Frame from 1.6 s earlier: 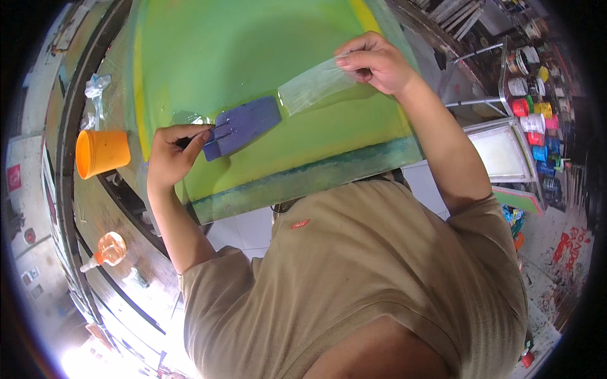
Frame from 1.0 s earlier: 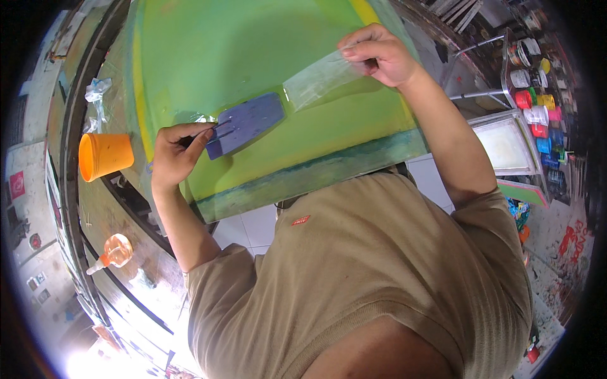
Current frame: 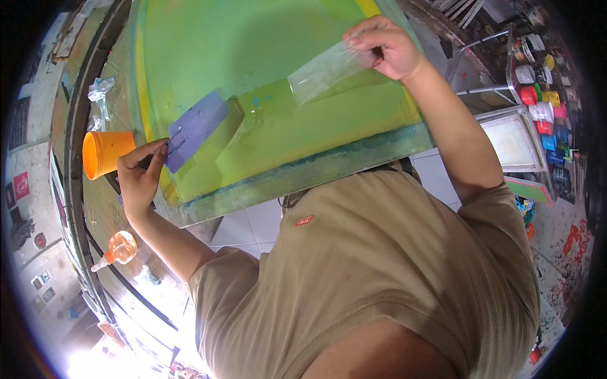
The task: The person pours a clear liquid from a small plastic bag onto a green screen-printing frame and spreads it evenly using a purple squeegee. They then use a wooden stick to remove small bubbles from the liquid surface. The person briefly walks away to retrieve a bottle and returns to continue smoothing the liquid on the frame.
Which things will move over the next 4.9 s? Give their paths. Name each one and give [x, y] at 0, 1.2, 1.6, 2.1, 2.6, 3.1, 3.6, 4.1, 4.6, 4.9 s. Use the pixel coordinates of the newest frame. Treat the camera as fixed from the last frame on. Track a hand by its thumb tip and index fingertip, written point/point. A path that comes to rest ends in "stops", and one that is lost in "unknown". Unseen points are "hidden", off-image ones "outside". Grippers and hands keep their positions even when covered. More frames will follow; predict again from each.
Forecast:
purple plastic spatula squeegee: [193, 134] [188, 217] [176, 304] [186, 317] [175, 307] [179, 298] [338, 265] [440, 167] [345, 100] [306, 51]
clear plastic film strip: [329, 71] [300, 71] [139, 272] [167, 283] hidden hidden hidden hidden hidden hidden
left hand: [163, 148]/[164, 139] [179, 248]/[177, 242] [185, 319]/[181, 316] [191, 329]/[188, 327] [184, 321]/[179, 317] [197, 316]/[188, 308] [323, 285]/[321, 271] [241, 202]/[230, 192] [224, 165]/[208, 153] [224, 166]/[208, 155]
right hand: [368, 30]/[367, 40] [317, 65]/[308, 77] [145, 277]/[145, 274] [180, 289]/[160, 281] [168, 308]/[157, 300] [201, 306]/[192, 302] [334, 291]/[324, 277] [437, 203]/[428, 180] [356, 100]/[355, 66] [315, 47]/[320, 25]

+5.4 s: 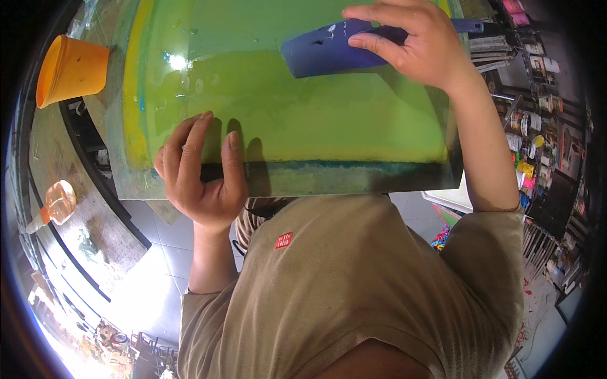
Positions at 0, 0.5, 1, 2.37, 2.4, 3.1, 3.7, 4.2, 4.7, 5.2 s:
purple plastic spatula squeegee: [337, 49] [334, 47] [353, 18] [348, 22] [347, 22] [354, 57] [343, 84] [354, 77] [361, 105] [353, 106]
left hand: [227, 136]/[209, 116] [221, 135]/[204, 117] [271, 113]/[273, 91] [277, 93]/[288, 78] [277, 94]/[288, 80] [277, 92]/[290, 77] [280, 92]/[290, 75] [281, 89]/[288, 74] [280, 89]/[287, 76] [287, 94]/[292, 68]
right hand: [357, 42]/[355, 18] [352, 36]/[343, 14] [367, 13]/[366, 1] [365, 12]/[359, 2] [365, 12]/[359, 1] [368, 54]/[379, 31] [358, 86]/[371, 65] [379, 82]/[392, 59] [377, 105]/[390, 87] [375, 102]/[387, 94]

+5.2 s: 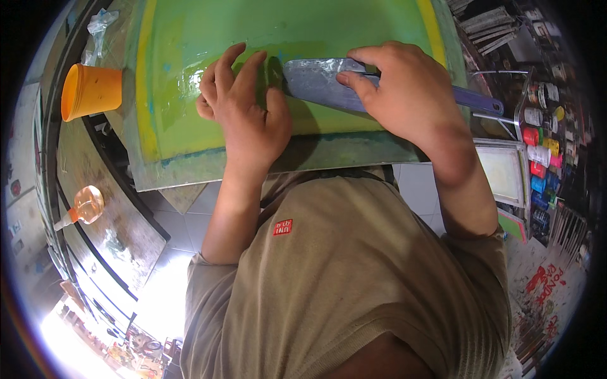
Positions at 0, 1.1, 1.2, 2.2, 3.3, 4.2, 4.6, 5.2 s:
purple plastic spatula squeegee: [332, 83] [329, 65] [324, 73] [328, 64] [289, 184] [291, 124] [303, 102] [218, 36]
left hand: [270, 84]/[269, 60] [265, 83]/[274, 74] unknown
right hand: [350, 75]/[365, 67] [346, 59]/[359, 42] [342, 66]/[356, 53] [347, 60]/[357, 36] [294, 198]/[301, 169] [288, 156]/[319, 106] [296, 137]/[329, 87] [225, 60]/[221, 10]

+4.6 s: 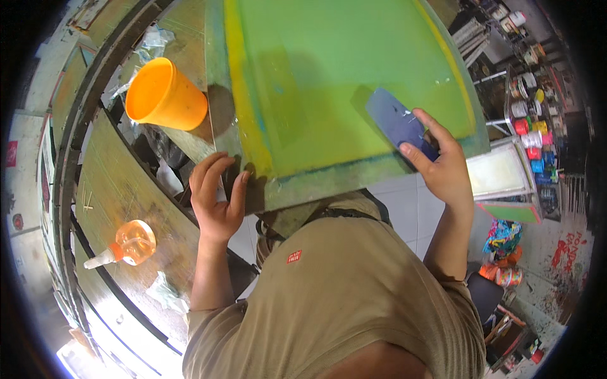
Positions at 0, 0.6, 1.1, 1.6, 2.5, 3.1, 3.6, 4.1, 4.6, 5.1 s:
purple plastic spatula squeegee: [400, 125] [327, 71] [346, 96] [360, 98] [319, 158] [339, 154] [338, 155] [334, 143] [352, 128] [341, 128]
left hand: [241, 175]/[229, 161] [225, 171]/[211, 158] [223, 169]/[211, 157] [221, 165]/[210, 154] [218, 160]/[211, 152] [215, 163]/[209, 157] stops
right hand: [401, 150]/[414, 114] [336, 92]/[329, 49] [366, 121]/[337, 86] [369, 126]/[366, 81] [335, 177]/[326, 144] [356, 175]/[347, 142] [353, 173]/[354, 147] [351, 162]/[347, 130] [371, 146]/[357, 107] [359, 148]/[345, 107]

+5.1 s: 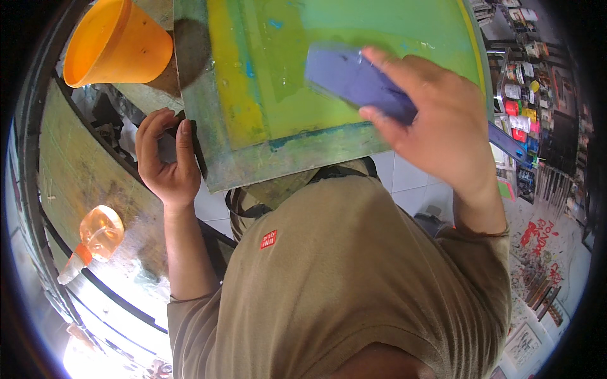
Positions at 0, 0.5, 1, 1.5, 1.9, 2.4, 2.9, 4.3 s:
purple plastic spatula squeegee: [358, 81] [398, 39] [401, 36] [399, 38] [401, 39] [398, 37] [398, 38] [396, 43]
left hand: [182, 123]/[174, 115] [276, 109]/[275, 97] [301, 79]/[294, 70] [293, 72]/[287, 66] [300, 81]/[294, 78] [285, 69]/[327, 53] [277, 85]/[344, 59] [212, 115]/[190, 80]
right hand: [378, 109]/[369, 56] [392, 57]/[408, 31] [405, 52]/[419, 32] [401, 52]/[417, 30] [401, 52]/[417, 30] [401, 53]/[418, 31] [401, 53]/[420, 30] [390, 60]/[413, 33]

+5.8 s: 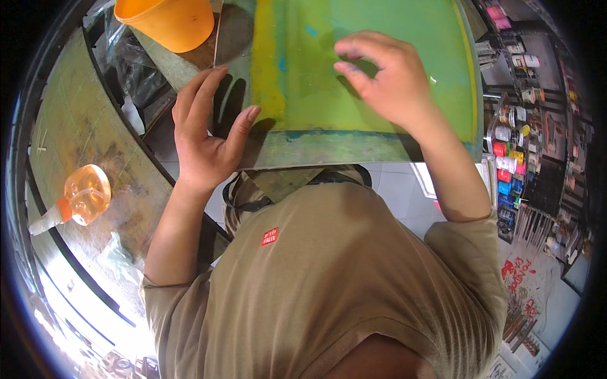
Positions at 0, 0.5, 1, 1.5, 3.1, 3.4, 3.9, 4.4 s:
left hand: [251, 109]/[225, 70] [238, 110]/[219, 73] [239, 108]/[219, 72] [239, 121]/[217, 78] [254, 125]/[226, 77] [256, 122]/[226, 73] stops
right hand: [343, 66]/[344, 53] [451, 127]/[463, 118] [424, 68]/[440, 43] outside [321, 97]/[331, 84] [307, 103]/[326, 99] [317, 91]/[294, 70] [312, 103]/[274, 114]

